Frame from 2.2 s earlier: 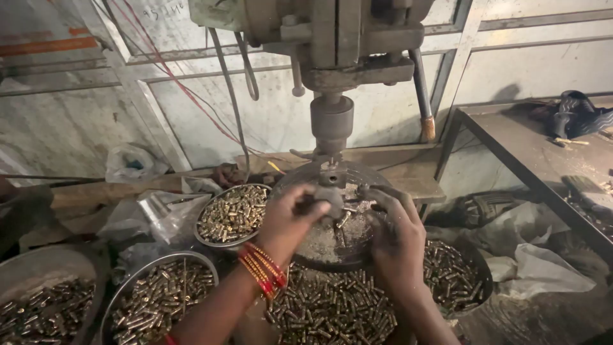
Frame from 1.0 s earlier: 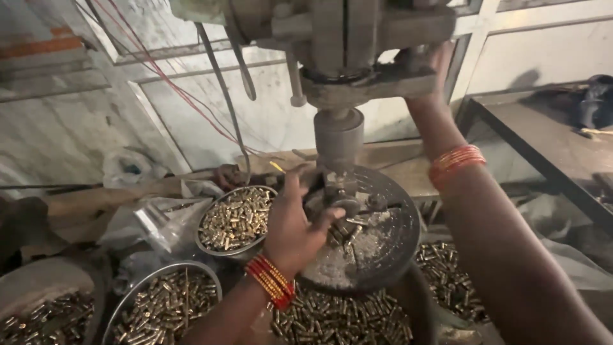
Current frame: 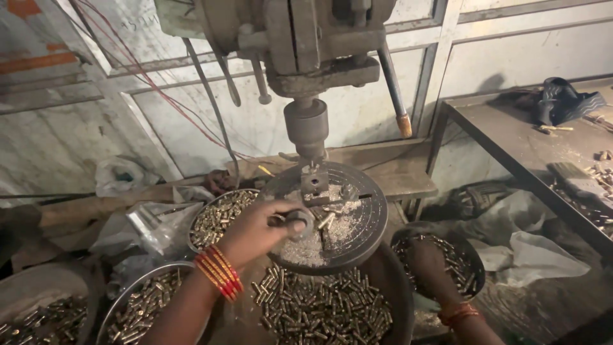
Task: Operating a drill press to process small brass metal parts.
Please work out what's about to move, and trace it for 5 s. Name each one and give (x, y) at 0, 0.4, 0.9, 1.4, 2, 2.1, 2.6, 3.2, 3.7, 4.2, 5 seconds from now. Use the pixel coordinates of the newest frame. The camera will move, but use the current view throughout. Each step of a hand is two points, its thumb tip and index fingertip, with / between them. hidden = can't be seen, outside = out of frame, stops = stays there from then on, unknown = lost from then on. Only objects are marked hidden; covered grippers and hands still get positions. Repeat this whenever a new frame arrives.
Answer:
round metal part holder with knob: (298, 223) (312, 204) (318, 214) (316, 200) (313, 192) (317, 193) (312, 190) (298, 208) (315, 211) (304, 197) (299, 200)
drill press feed lever with orange tip: (394, 88) (394, 88) (394, 88) (394, 88) (383, 73) (383, 75) (381, 89) (367, 95) stops
small brass pin: hidden (383, 204) (340, 208) hidden hidden hidden hidden hidden hidden hidden hidden
small brass pin: hidden hidden hidden hidden hidden hidden hidden hidden hidden (367, 193) (305, 184)
left hand: (303, 228)/(306, 213) (318, 212)/(326, 191) (326, 222)/(332, 205) (306, 208)/(312, 187) (318, 191)/(283, 148) (316, 192)/(283, 149) (310, 191)/(306, 177) (306, 217)/(309, 203) (318, 211)/(325, 200) (305, 205)/(315, 195) (297, 199)/(297, 190)
right hand: (408, 249)/(408, 244) (395, 204)/(395, 201) (354, 207)/(351, 200) (352, 209)/(342, 198) (373, 77)/(392, 44) (385, 73)/(391, 47) (382, 136)/(387, 126) (411, 263)/(411, 254) (411, 252)/(412, 246) (376, 196)/(375, 195) (342, 208)/(335, 198)

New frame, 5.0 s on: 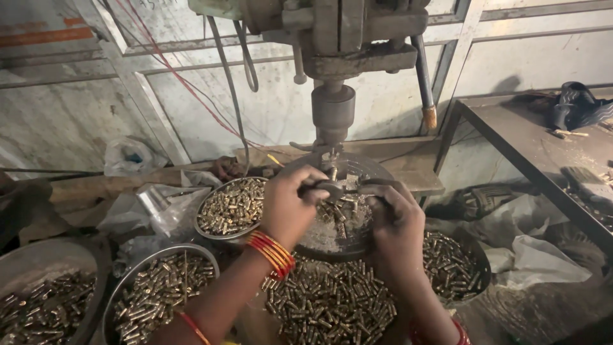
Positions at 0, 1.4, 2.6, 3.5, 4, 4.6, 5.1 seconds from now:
round metal part holder with knob: (326, 190) (332, 179) (338, 190) (329, 179) (325, 184) (325, 182) (305, 194)
left hand: (324, 189)/(325, 179) (337, 185)/(334, 163) (336, 192)/(345, 179) (330, 181)/(308, 137) (327, 184)/(300, 146) (333, 186)/(330, 170) (311, 200)/(317, 185)
right hand: (373, 200)/(366, 190) (409, 192)/(409, 188) (366, 193)/(363, 182) (425, 131)/(442, 110) (390, 62)/(395, 54) (408, 244)/(403, 233) (416, 230)/(414, 222)

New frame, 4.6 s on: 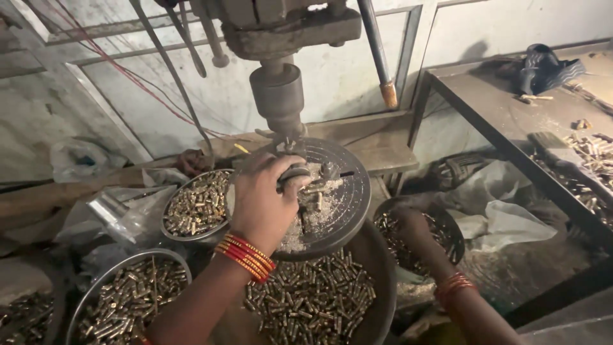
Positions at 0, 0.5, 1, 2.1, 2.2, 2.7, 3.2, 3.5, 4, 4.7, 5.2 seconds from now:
round metal part holder with knob: (296, 175) (275, 191) (315, 193) (299, 173) (299, 172) (304, 178) (295, 174) (295, 180) (284, 185) (304, 192) (281, 180)
drill press feed lever with orange tip: (377, 56) (377, 56) (377, 56) (377, 56) (377, 56) (370, 26) (374, 54) stops
small brass pin: hidden hidden hidden hidden hidden hidden hidden hidden hidden (328, 190) (289, 160)
left hand: (305, 179)/(300, 162) (282, 197)/(288, 179) (318, 199)/(328, 178) (299, 178)/(275, 133) (301, 176)/(272, 130) (306, 180)/(278, 139) (305, 177)/(299, 157) (303, 182)/(302, 174) (287, 189)/(295, 175) (302, 192)/(319, 192) (284, 177)/(285, 168)
right hand: (392, 226)/(386, 216) (399, 213)/(396, 205) (352, 184)/(348, 175) (347, 183)/(342, 173) (383, 150)/(377, 141) (362, 25)/(370, 27) (387, 207)/(386, 204) (397, 236)/(397, 230) (400, 203)/(400, 197) (349, 198)/(339, 185) (335, 196)/(327, 182)

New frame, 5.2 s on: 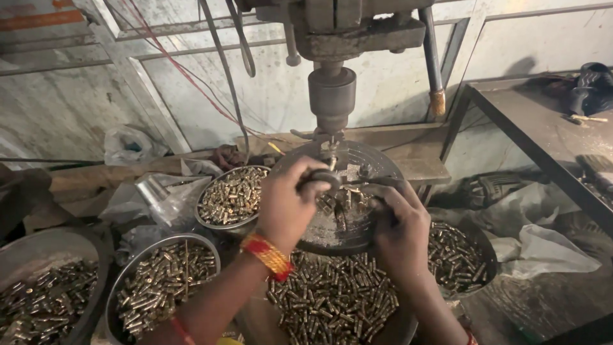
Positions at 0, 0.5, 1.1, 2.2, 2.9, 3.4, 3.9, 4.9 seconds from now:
round metal part holder with knob: (323, 181) (337, 178) (332, 174) (317, 185) (330, 188) (334, 178) (331, 172) (331, 171)
small brass pin: hidden hidden hidden hidden (352, 192) (330, 160) hidden hidden
left hand: (325, 179)/(327, 169) (323, 176)/(315, 146) (336, 174)/(304, 127) (326, 192)/(328, 174) (329, 190)/(339, 179) (322, 182)/(325, 170) (323, 173)/(327, 155) (331, 172)/(302, 136)
right hand: (377, 202)/(370, 187) (384, 213)/(372, 197) (419, 50)/(432, 28) (427, 231)/(428, 220) (361, 184)/(360, 179) (366, 187)/(360, 175) (367, 189)/(360, 177) (408, 47)/(417, 47)

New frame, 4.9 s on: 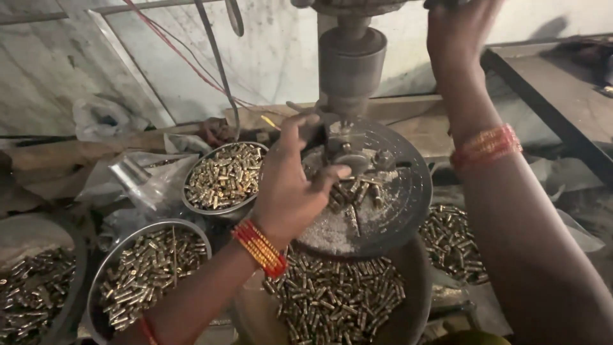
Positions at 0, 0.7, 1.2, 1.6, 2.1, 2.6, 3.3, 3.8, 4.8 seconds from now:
round metal part holder with knob: (351, 164) (338, 164) (327, 180) (363, 178) (327, 169) (321, 170) (338, 161) (341, 161) (317, 177)
small brass pin: hidden hidden hidden (420, 183) (377, 166) (333, 149) hidden hidden hidden
left hand: (350, 164)/(313, 117) (351, 165)/(347, 145) (338, 189)/(344, 168) (364, 183)/(381, 164) (329, 177)/(330, 160) (319, 173)/(312, 157) (335, 165)/(308, 108) (341, 162)/(306, 113) (327, 186)/(336, 165)
right hand: outside (432, 222)/(428, 216) (423, 230)/(428, 219) (431, 194)/(435, 181) (394, 191)/(394, 164) (399, 192)/(391, 173) (453, 112)/(489, 70) (430, 5)/outside (435, 207)/(435, 198)

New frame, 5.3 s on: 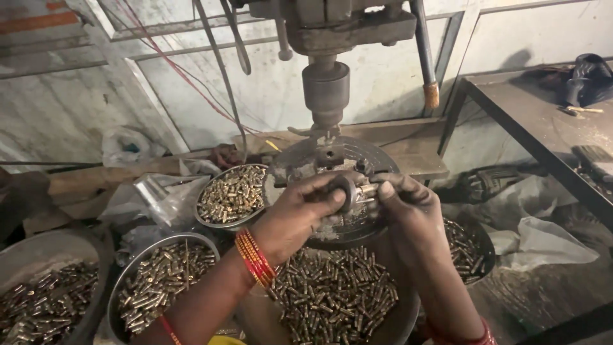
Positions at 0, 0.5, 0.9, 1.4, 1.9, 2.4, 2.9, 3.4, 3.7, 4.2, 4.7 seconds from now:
round metal part holder with knob: (342, 194) (317, 178) (329, 177) (330, 170) (330, 171) (330, 166) (319, 171) (311, 189) (333, 185) (307, 184) (297, 180)
drill press feed lever with orange tip: (424, 56) (424, 56) (424, 56) (424, 56) (420, 30) (415, 30) (411, 55) stops
small brass pin: (369, 190) (328, 159) hidden hidden hidden hidden hidden (321, 155) (321, 155) (321, 155) (322, 161)
left hand: (345, 197)/(359, 179) (321, 177)/(322, 161) (324, 183)/(328, 165) (340, 178)/(318, 134) (340, 174)/(320, 133) (339, 173)/(308, 135) (329, 173)/(326, 154) (322, 195)/(323, 177) (338, 196)/(348, 175) (315, 195)/(321, 176) (303, 184)/(306, 164)
right hand: (381, 189)/(375, 182) (366, 185)/(361, 172) (367, 190)/(358, 180) (365, 195)/(357, 184) (408, 58)/(435, 19) (397, 51)/(402, 32) (407, 239)/(408, 233) (416, 220)/(417, 214) (396, 185)/(393, 178) (339, 171)/(339, 160) (324, 176)/(335, 166)

